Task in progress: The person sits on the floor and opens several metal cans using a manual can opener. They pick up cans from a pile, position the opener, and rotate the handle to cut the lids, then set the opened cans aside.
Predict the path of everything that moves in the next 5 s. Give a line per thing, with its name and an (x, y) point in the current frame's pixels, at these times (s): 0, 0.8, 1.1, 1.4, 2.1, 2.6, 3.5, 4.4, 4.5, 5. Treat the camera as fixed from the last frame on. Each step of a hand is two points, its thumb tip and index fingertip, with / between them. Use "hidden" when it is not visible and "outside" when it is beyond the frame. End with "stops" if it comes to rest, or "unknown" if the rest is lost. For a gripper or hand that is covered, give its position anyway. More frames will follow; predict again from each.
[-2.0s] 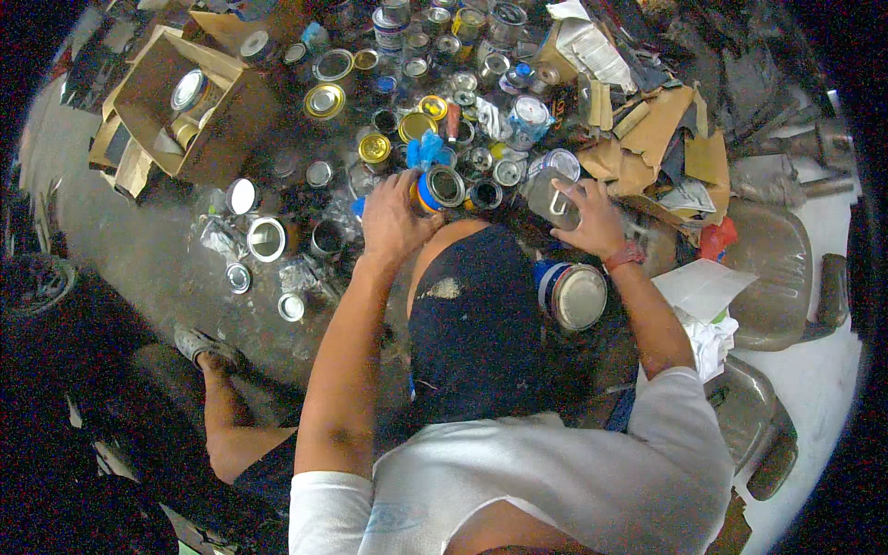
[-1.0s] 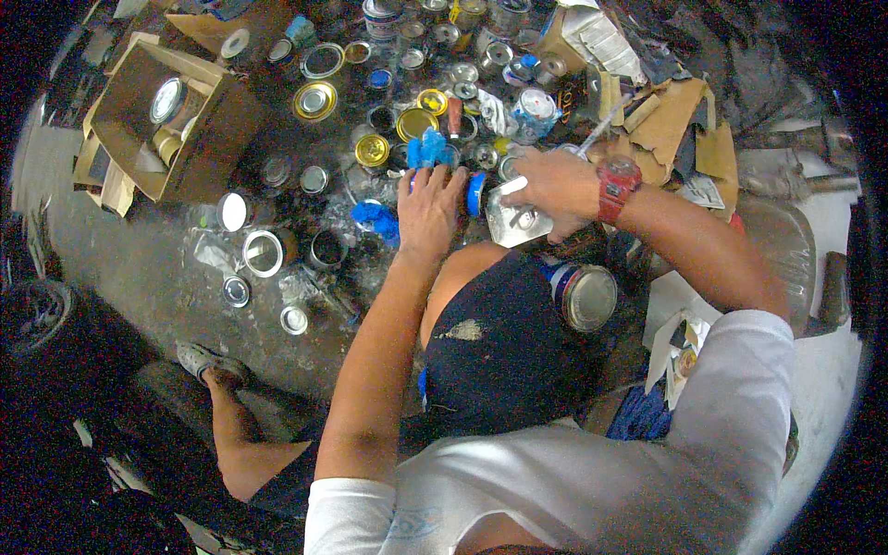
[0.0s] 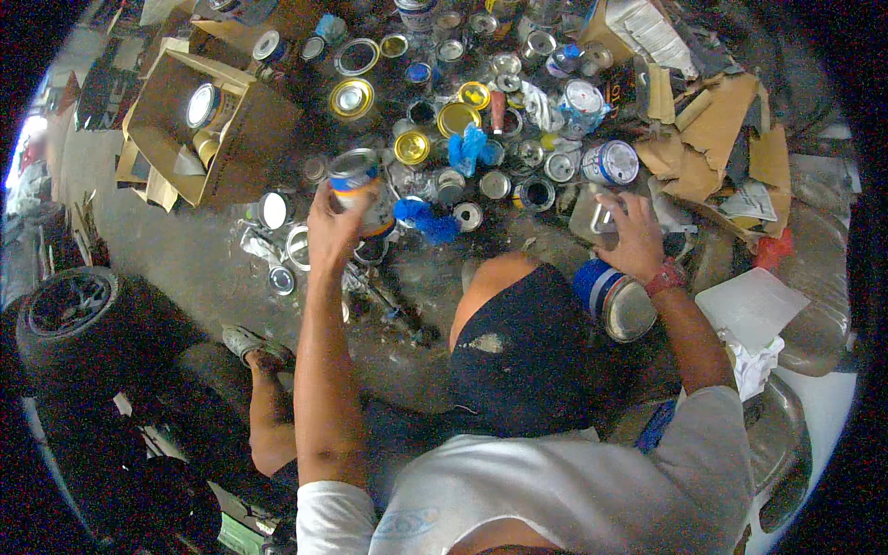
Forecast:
blue and yellow paint can: (359, 189) (332, 3) outside (350, 43) (422, 279) (420, 274) hidden (428, 272) stops
rectangular metal tin with handle: (595, 215) (600, 225) (599, 221) (605, 222) (615, 198) hidden hidden hidden hidden hidden
flat metal stirring stick: (676, 229) (660, 222) (658, 214) (653, 217) (541, 233) (388, 259) (335, 291) (330, 309) (330, 316) (387, 323)
small open can of silver paint: (337, 310) (337, 310) (337, 310) (337, 310) (337, 310) (337, 310) (337, 310) (350, 307) (354, 306) (391, 310)
left hand: (372, 188)/(348, 177) outside outside outside (434, 290)/(410, 264) (435, 296)/(411, 273) (369, 315)/(341, 313) (371, 308)/(340, 298) (377, 310)/(343, 296) (412, 318)/(371, 295)
right hand: (604, 250)/(603, 197) (579, 237)/(606, 201) (576, 237)/(606, 205) (581, 233)/(607, 200) (642, 184)/(644, 170) (397, 234)/(394, 215) (331, 306)/(334, 297) (331, 322)/(330, 314) (330, 328)/(327, 321) (385, 338)/(381, 326)

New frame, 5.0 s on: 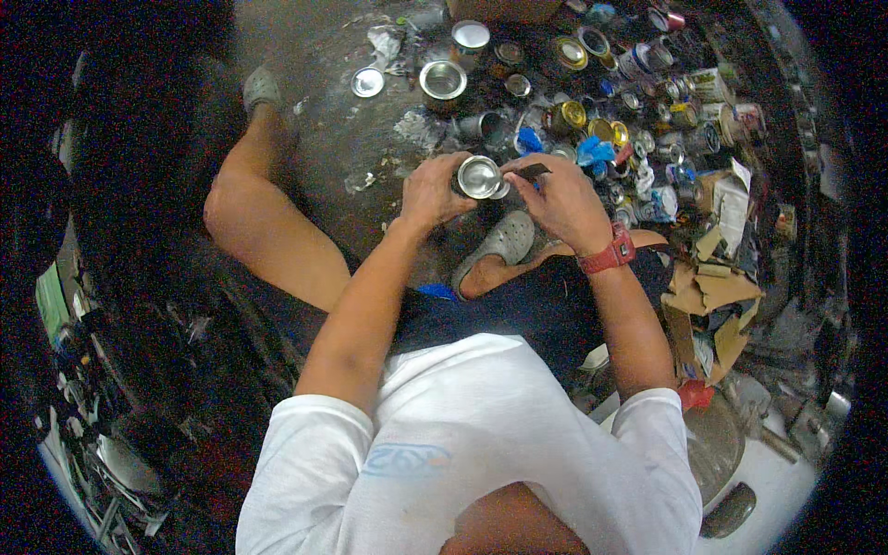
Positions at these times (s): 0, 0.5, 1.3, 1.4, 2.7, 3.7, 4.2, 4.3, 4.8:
flat metal stirring stick: (524, 172) (551, 205) (568, 188) (561, 197) (562, 203) (564, 185) (576, 181) (579, 177) (638, 186)
small open can of silver paint: (479, 178) (503, 194) (511, 196) (509, 192) (509, 191) (508, 193) (510, 190) (511, 188) (513, 177)
left hand: (471, 203)/(465, 155) (492, 219)/(493, 169) (497, 220)/(501, 169) (497, 217)/(501, 167) (496, 217)/(498, 168) (496, 217)/(497, 168) (497, 217)/(497, 166) (499, 216)/(499, 165) (504, 203)/(501, 154)
right hand: (510, 180)/(509, 171) (532, 207)/(530, 196) (541, 198)/(542, 190) (539, 196)/(540, 188) (538, 199)/(534, 189) (534, 196)/(531, 187) (543, 185)/(544, 181) (554, 178)/(554, 180) (657, 179)/(639, 174)

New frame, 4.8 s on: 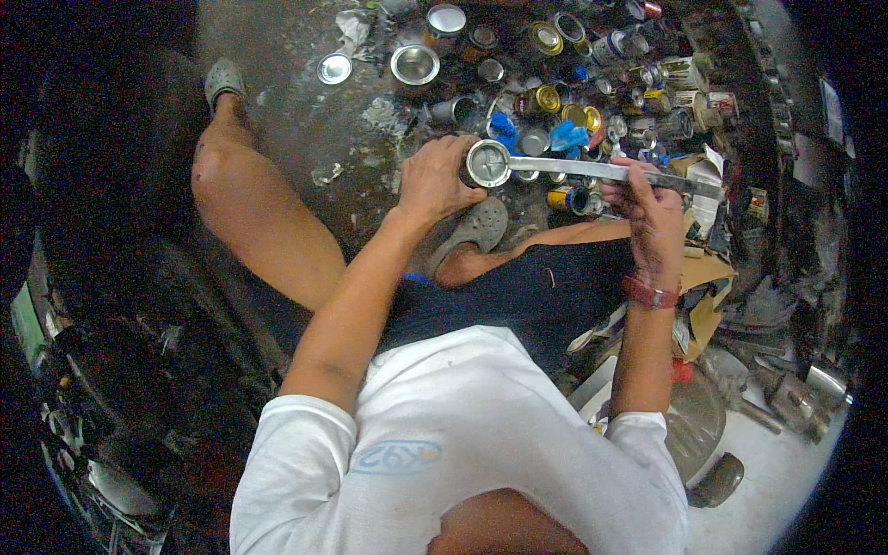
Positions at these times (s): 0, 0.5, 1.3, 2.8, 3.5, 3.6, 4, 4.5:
flat metal stirring stick: (613, 172) (660, 183) (619, 184) (543, 168) (542, 157) (544, 162) (537, 151) (540, 146)
right hand: (632, 165)/(614, 161) (690, 178)/(669, 169) (643, 178)/(625, 173) (533, 172)/(533, 168) (520, 160)/(535, 163) (520, 158)/(524, 157) (516, 159)/(517, 153) (516, 160)/(514, 154)

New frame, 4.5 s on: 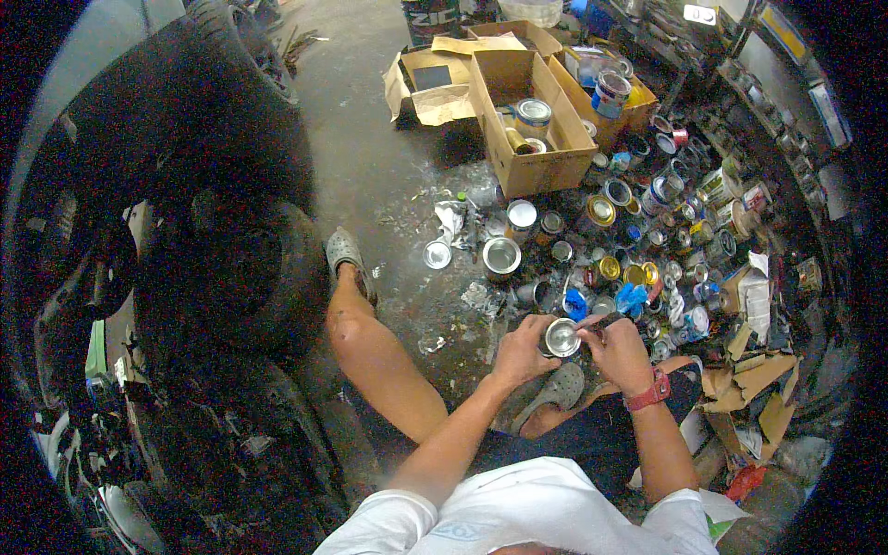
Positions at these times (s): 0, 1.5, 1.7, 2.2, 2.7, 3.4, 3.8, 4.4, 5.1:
flat metal stirring stick: (599, 323) (615, 329) (632, 328) (688, 322) (682, 327) (652, 334) (621, 341) (593, 350) (579, 346)
small open can of silver paint: (562, 337) (566, 339) (565, 338) (569, 333) (573, 332) (575, 335) (575, 340) (549, 360) (535, 364)
left hand: (559, 360)/(553, 318) (561, 361)/(556, 319) (561, 362)/(554, 319) (565, 355)/(557, 314) (569, 358)/(560, 312) (568, 360)/(562, 316) (566, 364)/(562, 322) (541, 380)/(541, 341) (529, 383)/(528, 347)
right hand: (582, 338)/(581, 333) (604, 329)/(603, 328) (629, 321)/(620, 322) (711, 311)/(696, 309) (701, 318)/(689, 315) (652, 328)/(650, 326) (596, 343)/(598, 336) (571, 354)/(572, 352) (560, 351)/(570, 355)

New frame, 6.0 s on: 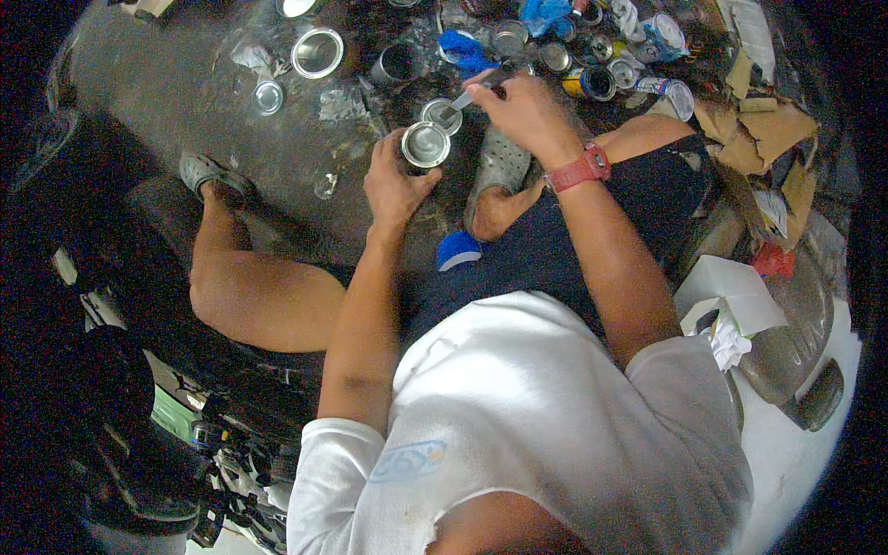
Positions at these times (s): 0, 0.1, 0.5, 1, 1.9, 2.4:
flat metal stirring stick: (475, 92) (486, 87) (480, 85) (480, 80) stops
right hand: (474, 89)/(477, 85) (468, 94)/(473, 91) (463, 94)/(479, 101) stops

